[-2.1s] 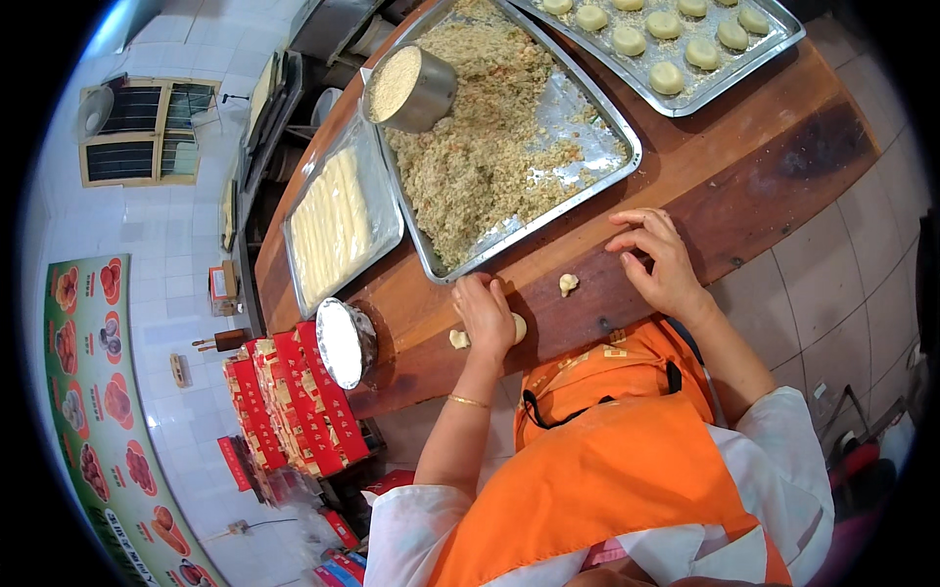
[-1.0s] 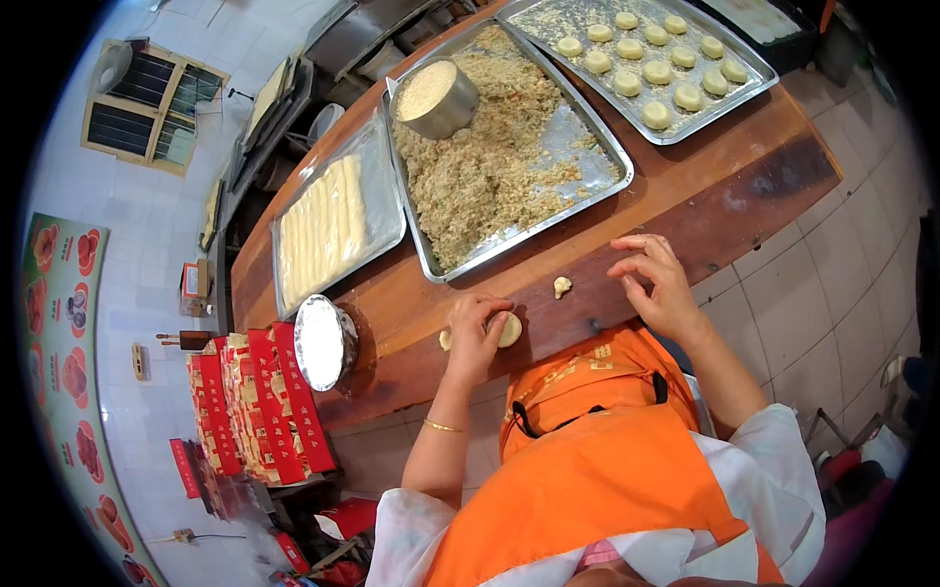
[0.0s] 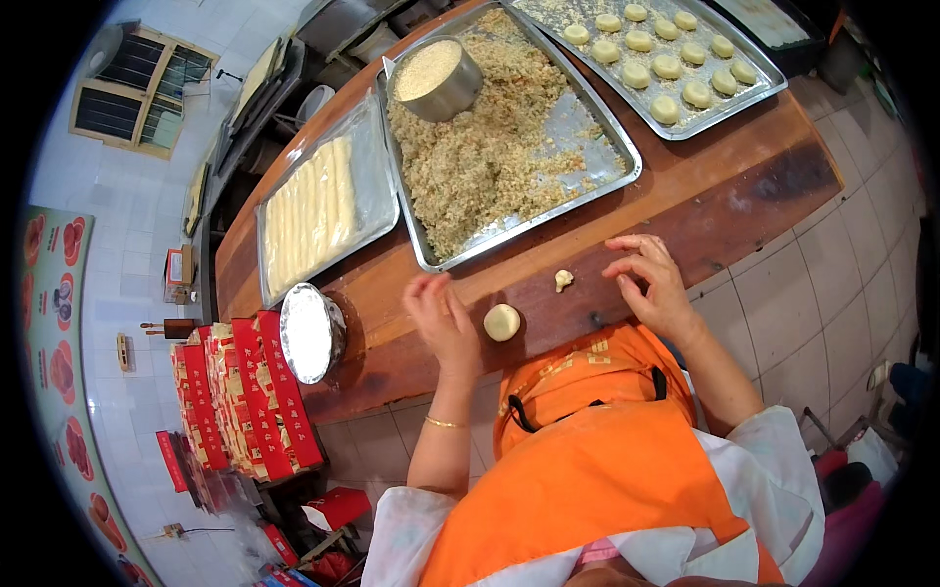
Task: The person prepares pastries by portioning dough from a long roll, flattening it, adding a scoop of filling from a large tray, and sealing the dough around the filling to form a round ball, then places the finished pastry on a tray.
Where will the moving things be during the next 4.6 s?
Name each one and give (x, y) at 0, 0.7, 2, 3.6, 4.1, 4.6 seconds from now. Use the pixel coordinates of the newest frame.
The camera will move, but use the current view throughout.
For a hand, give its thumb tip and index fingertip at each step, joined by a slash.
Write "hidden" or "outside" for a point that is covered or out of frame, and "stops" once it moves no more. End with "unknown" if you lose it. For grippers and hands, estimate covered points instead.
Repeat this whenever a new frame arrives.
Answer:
round filled pastry: (501, 321) (501, 321) (679, 11) (654, 0) stops
left hand: (454, 292)/(442, 274) (498, 291)/(466, 255) (524, 245)/(511, 239) (461, 334)/(453, 322) (380, 237)/(373, 224) (286, 237)/(290, 241)
right hand: (626, 279)/(619, 276) (630, 276)/(618, 273) (673, 21)/(677, 2) (581, 283)/(563, 273) (434, 245)/(429, 240) (360, 232)/(348, 235)

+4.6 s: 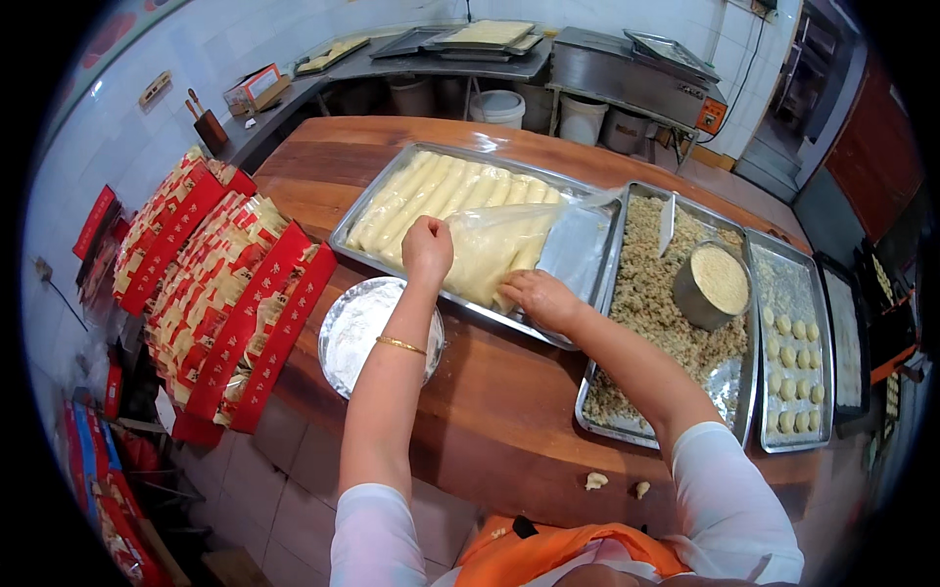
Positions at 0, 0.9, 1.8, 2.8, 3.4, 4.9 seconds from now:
small dough scrap: (595, 480) (595, 480) hidden (586, 461) hidden hidden
small dough lump: (642, 489) (642, 489) hidden hidden hidden (730, 487)
clear plastic sheet: (477, 227) (467, 212) (484, 226) stops
long dough roll: (529, 252) (562, 174) (628, 499) (530, 482) stops
left hand: (443, 222)/(438, 228) (539, 265)/(524, 243) (508, 485)/(509, 470) (590, 463)/(591, 457) (650, 473)/(654, 461) (577, 510)/(594, 484)
right hand: (516, 301)/(504, 292) (577, 144)/(574, 143) (737, 489)/(740, 475) (657, 492)/(657, 475) (657, 487)/(665, 473) (722, 483)/(730, 479)

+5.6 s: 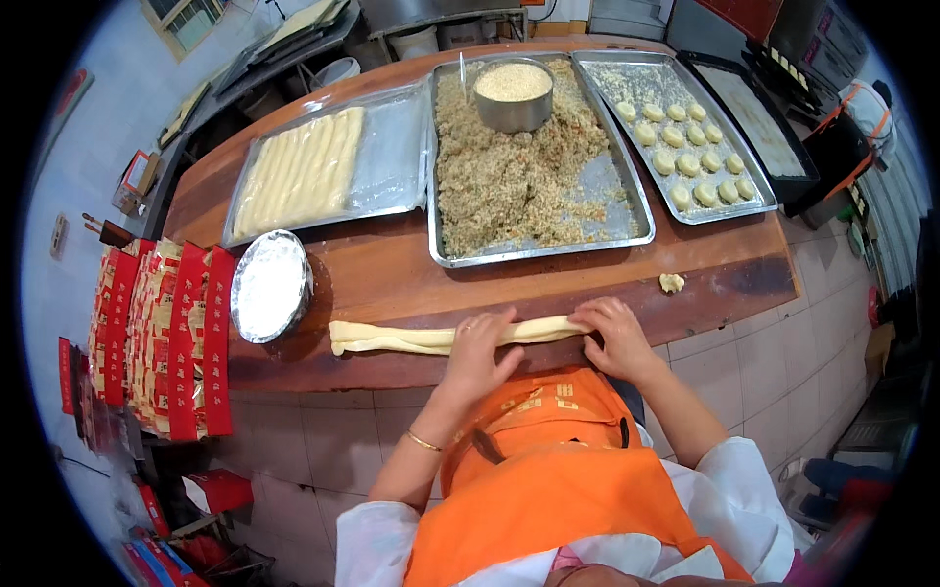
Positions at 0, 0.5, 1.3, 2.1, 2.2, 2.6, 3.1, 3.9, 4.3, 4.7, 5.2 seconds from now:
long dough roll: (452, 340) (460, 358) (460, 369) (439, 335) (443, 349) (444, 355) (451, 342) (506, 336) (522, 333) (515, 331) (498, 333)
left hand: (511, 340)/(515, 318) (517, 370)/(517, 331) (447, 356)/(444, 320) (372, 328)/(364, 296) (371, 360)/(360, 325) (356, 362)/(332, 352) (405, 349)/(401, 323) (602, 331)/(592, 319) (605, 338)/(594, 326) (597, 336)/(593, 329) (611, 348)/(608, 334)
right hand: (592, 335)/(578, 319) (530, 386)/(525, 331) (475, 367)/(459, 318) (487, 314)/(470, 272) (499, 352)/(477, 313) (564, 345)/(567, 323) (572, 335)/(576, 325) (616, 313)/(613, 308) (625, 325)/(624, 309) (608, 339)/(612, 338) (657, 284)/(650, 294)

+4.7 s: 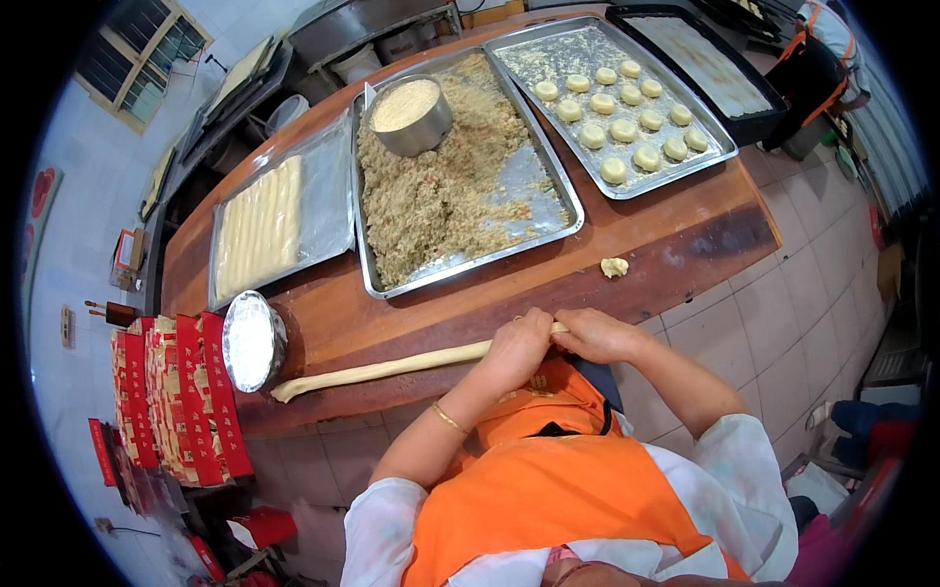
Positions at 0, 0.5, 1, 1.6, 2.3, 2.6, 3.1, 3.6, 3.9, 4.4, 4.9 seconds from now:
dough wrapper piece: hidden (589, 278) (514, 307) (570, 312) (568, 313) (568, 314) (567, 315) (565, 317) (570, 314) (578, 309) (512, 307)
left hand: (546, 336)/(542, 329) (566, 344)/(561, 331) (519, 300)/(521, 297) (564, 301)/(557, 296) (583, 269)/(588, 251) (598, 300)/(613, 258) (603, 280)/(609, 238) (618, 284)/(638, 248) (611, 299)/(629, 252) (575, 305)/(585, 271) (504, 312)/(508, 301)
right hand: (554, 339)/(563, 335) (587, 279)/(581, 289) (530, 305)/(531, 291) (616, 271)/(611, 259) (615, 286)/(613, 254) (656, 303)/(660, 280) (589, 374)/(594, 371) (676, 357)/(685, 349) (676, 350)/(680, 342) (603, 260)/(605, 251) (490, 183)/(482, 163)

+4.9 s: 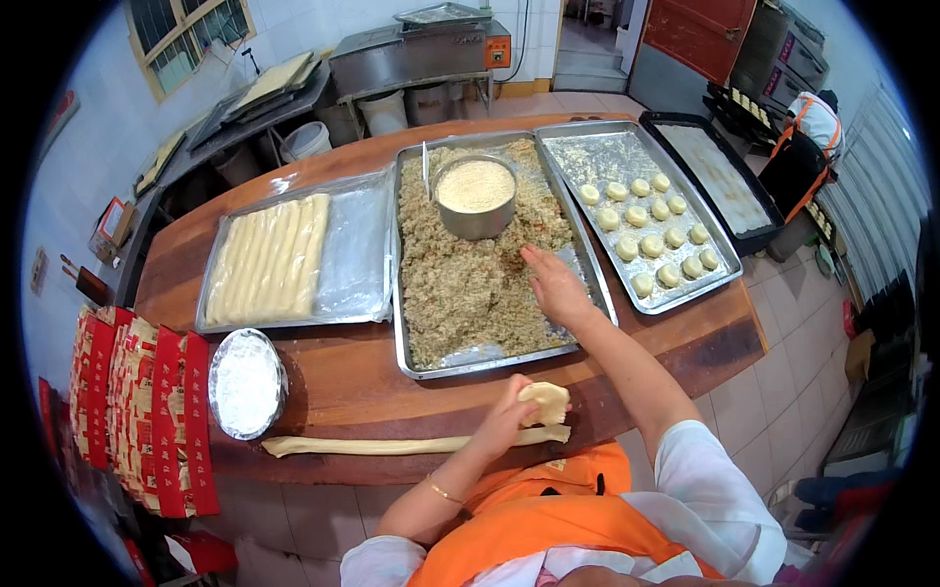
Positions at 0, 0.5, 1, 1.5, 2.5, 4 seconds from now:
dough wrapper piece: (545, 402) (474, 399) (467, 406) (464, 406) (504, 367) (510, 356)
handful of filling: hidden hidden hidden (520, 303) hidden (565, 272)
left hand: (538, 406)/(541, 396) (462, 401)/(465, 387) (456, 405)/(463, 386) (453, 407)/(460, 385) (508, 358)/(514, 351) (508, 342)/(517, 336)
right hand: (533, 279)/(529, 257) (515, 264)/(521, 262) (513, 298)/(515, 296) (528, 311)/(522, 300) (546, 262)/(553, 270) (572, 240)/(561, 265)

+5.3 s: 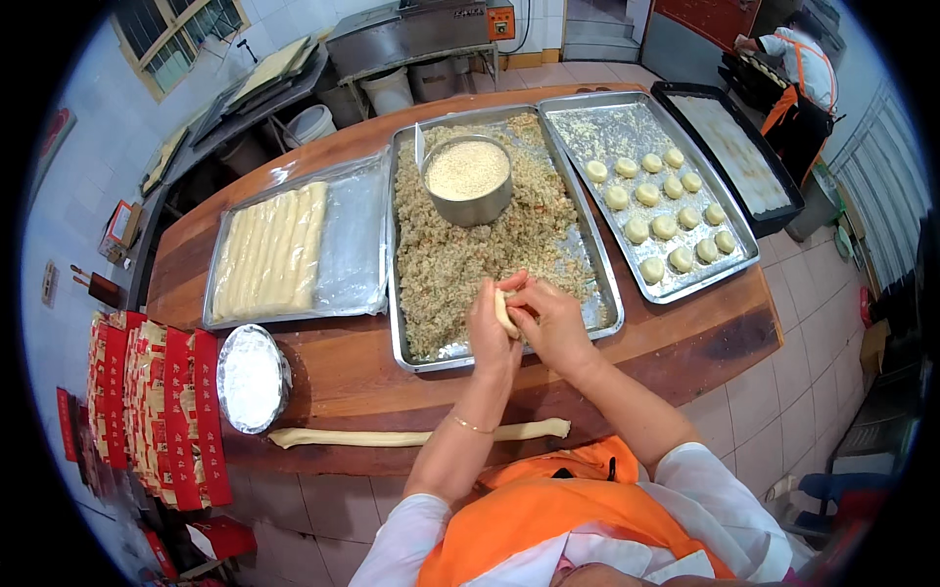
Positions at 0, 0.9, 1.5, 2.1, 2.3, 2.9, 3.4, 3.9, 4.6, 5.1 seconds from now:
dough wrapper piece: (505, 313) (504, 313) (507, 311) (520, 327) (522, 331) (513, 332) (517, 339) (511, 334) (538, 345) (543, 367)
left hand: (483, 281)/(515, 272) (476, 276)/(497, 286) (485, 286)/(502, 280) (497, 300)/(515, 300) (497, 297)/(516, 298) (498, 305)/(511, 299) (498, 307)/(511, 306) (482, 314)/(507, 304) (503, 321)/(540, 304) (546, 374)/(538, 331)
right hand: (516, 313)/(516, 305) (504, 304)/(492, 267) (508, 314)/(499, 267) (517, 328)/(500, 279) (519, 332)/(498, 287) (518, 341)/(495, 294) (517, 340)/(493, 301) (508, 365)/(494, 300) (505, 355)/(488, 333) (518, 375)/(487, 362)

